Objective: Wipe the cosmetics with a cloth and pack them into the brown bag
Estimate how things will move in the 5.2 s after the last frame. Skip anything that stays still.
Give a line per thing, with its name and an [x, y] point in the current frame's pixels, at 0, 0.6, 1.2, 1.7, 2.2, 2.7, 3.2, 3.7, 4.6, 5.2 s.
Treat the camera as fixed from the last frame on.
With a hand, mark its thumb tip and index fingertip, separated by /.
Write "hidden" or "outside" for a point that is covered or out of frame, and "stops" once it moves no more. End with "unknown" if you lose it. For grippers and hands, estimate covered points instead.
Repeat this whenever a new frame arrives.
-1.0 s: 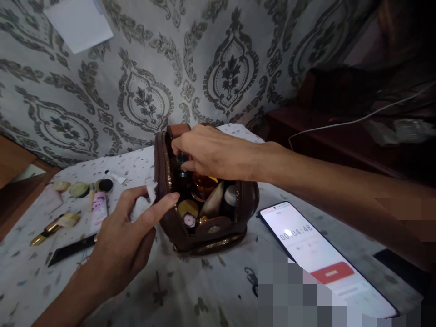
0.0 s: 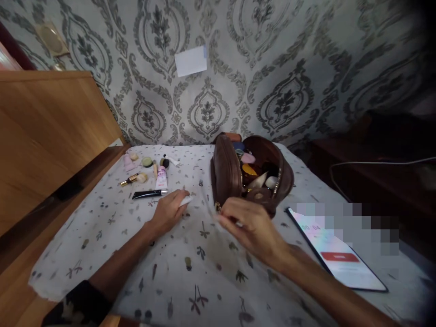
white cloth: [185, 201] [130, 182] hidden hidden hidden [160, 207] [189, 210] [185, 210] [191, 215] [185, 207]
gold and black dropper bottle: [129, 180] [129, 180] [129, 180] [129, 182] [149, 195] [183, 218] [197, 209] [195, 211] [199, 217] [200, 214]
left hand: [185, 201]/[189, 198] [132, 179]/[136, 174] [123, 184]/[124, 176] [125, 186]/[125, 181] unknown
right hand: [215, 212]/[229, 227] [187, 220]/[192, 237] [188, 221]/[192, 237] [189, 221]/[193, 237] [191, 223]/[193, 237] [196, 223]/[190, 209] [198, 224]/[195, 217] [196, 224]/[192, 222] [196, 222]/[195, 214] [201, 224]/[203, 216]

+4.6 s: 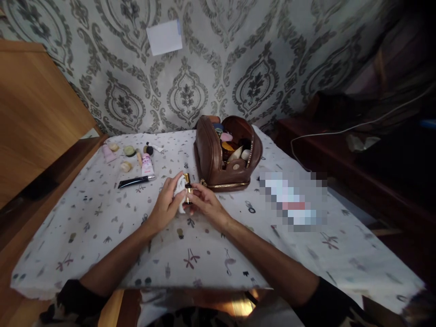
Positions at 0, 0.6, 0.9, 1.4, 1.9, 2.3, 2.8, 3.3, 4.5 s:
white cloth: [181, 191] [174, 185] [178, 187] [161, 184] [181, 197] [163, 187] [177, 193] [163, 186] [174, 190]
gold and black dropper bottle: [189, 191] [188, 189] [185, 196] [177, 198] [185, 190] [178, 197] [187, 186] [179, 199] [180, 206]
left hand: [185, 190]/[183, 171] [185, 190]/[184, 177] [186, 191]/[180, 174] [170, 177]/[174, 183] [190, 196]/[184, 174] [171, 178]/[177, 188] [190, 195]/[186, 175] [177, 181]/[175, 191] [187, 188]/[182, 202]
right hand: [186, 194]/[185, 190] [191, 194]/[192, 190] [185, 207]/[182, 199] [183, 209]/[182, 201] [184, 202]/[185, 202] [177, 214]/[181, 201] [188, 194]/[182, 194] [177, 213]/[182, 204] [187, 194]/[186, 196]

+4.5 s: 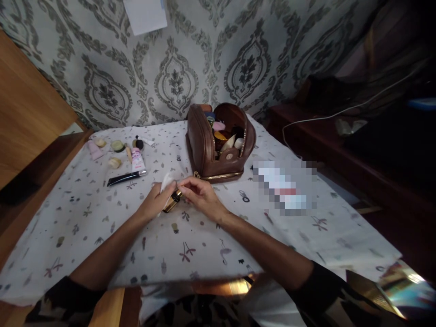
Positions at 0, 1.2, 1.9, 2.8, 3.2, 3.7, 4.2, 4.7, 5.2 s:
white cloth: [166, 184] [164, 205] [210, 174] [208, 180] [202, 190] [201, 200] [199, 202] [197, 203] [196, 199]
gold and black dropper bottle: [173, 201] [175, 182] [238, 116] [219, 131] [217, 132] [218, 133] [220, 134] [221, 138] [219, 135]
left hand: [179, 181]/[175, 196] [175, 175]/[172, 186] [189, 169]/[218, 151] [189, 176]/[216, 156] [182, 185]/[208, 165] [179, 197]/[203, 178] [177, 200]/[202, 183] [177, 202]/[201, 187] [194, 202]/[198, 186]
right hand: [179, 188]/[178, 190] [189, 179]/[191, 177] [241, 108]/[240, 110] [218, 132]/[212, 130] [216, 131]/[210, 129] [216, 140]/[210, 143] [221, 141]/[221, 141] [224, 145]/[220, 144] [220, 140]/[220, 138]

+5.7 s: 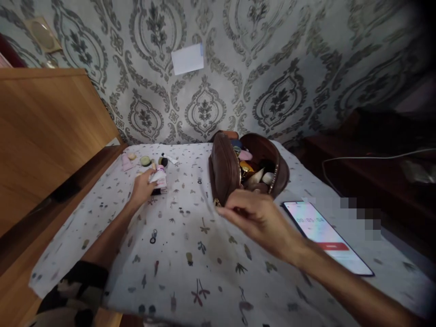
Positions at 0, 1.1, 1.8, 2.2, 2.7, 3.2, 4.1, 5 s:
white cloth: [157, 176] [157, 168] [166, 187] [184, 185] [174, 198] [178, 212] [125, 160] [160, 199]
black tube with silver cap: [156, 192] [156, 192] [171, 207] [197, 210] [192, 217] [193, 211] [182, 196] [179, 202]
pale pink tube with silver cap: [126, 162] [126, 162] [126, 162] [126, 162] [126, 162] [126, 162] [127, 158] [164, 183]
left hand: [156, 181]/[158, 175] [159, 169]/[155, 169] [176, 189]/[174, 188] [194, 191]/[187, 175] [180, 184]/[175, 191] [173, 181]/[186, 190] [132, 163]/[127, 165] unknown
right hand: [217, 207]/[232, 223] [183, 224]/[193, 237] [183, 225]/[181, 214] [191, 215]/[196, 224] [192, 227]/[191, 221] [192, 221]/[192, 221] [182, 206]/[181, 206] [180, 205]/[175, 197]

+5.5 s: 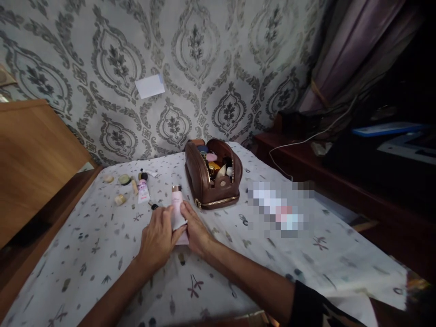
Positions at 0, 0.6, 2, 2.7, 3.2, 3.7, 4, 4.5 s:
white cloth: [181, 237] [150, 211] [141, 225] [162, 229] [175, 205] [166, 201] [156, 204] [145, 216]
pale pink tube with silver cap: [178, 209] [172, 239] [161, 227] [170, 215] [183, 205] [173, 219] [168, 231] [161, 236]
left hand: [179, 222]/[173, 210] [160, 199]/[159, 211] [138, 194]/[146, 205] [159, 204]/[169, 205] [172, 216]/[176, 204] [167, 215]/[170, 204] [152, 205]/[160, 202] [136, 197]/[144, 208]
right hand: [178, 203]/[174, 203] [164, 221]/[161, 226] [169, 224]/[163, 227] [170, 214]/[165, 213] [184, 200]/[178, 204] [176, 209]/[170, 217] [168, 217]/[165, 231] [159, 240]/[161, 238]

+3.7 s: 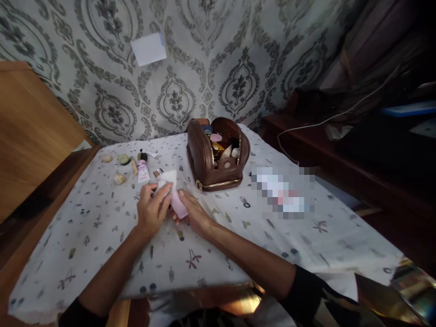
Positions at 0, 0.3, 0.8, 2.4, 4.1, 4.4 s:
white cloth: [167, 181] [156, 184] [145, 195] [171, 183] [171, 195] [182, 210]
pale pink tube with silver cap: [174, 198] [168, 209] [161, 214] [180, 202] [183, 199] [186, 190]
left hand: [167, 195]/[171, 184] [152, 185]/[160, 182] [136, 176]/[144, 188] [170, 197]/[173, 182] [174, 201]/[176, 187] [182, 213]/[189, 203]
right hand: [177, 189]/[171, 197] [169, 196]/[166, 210] [159, 218]/[162, 216] [180, 184]/[172, 194] [181, 186]/[178, 188] unknown

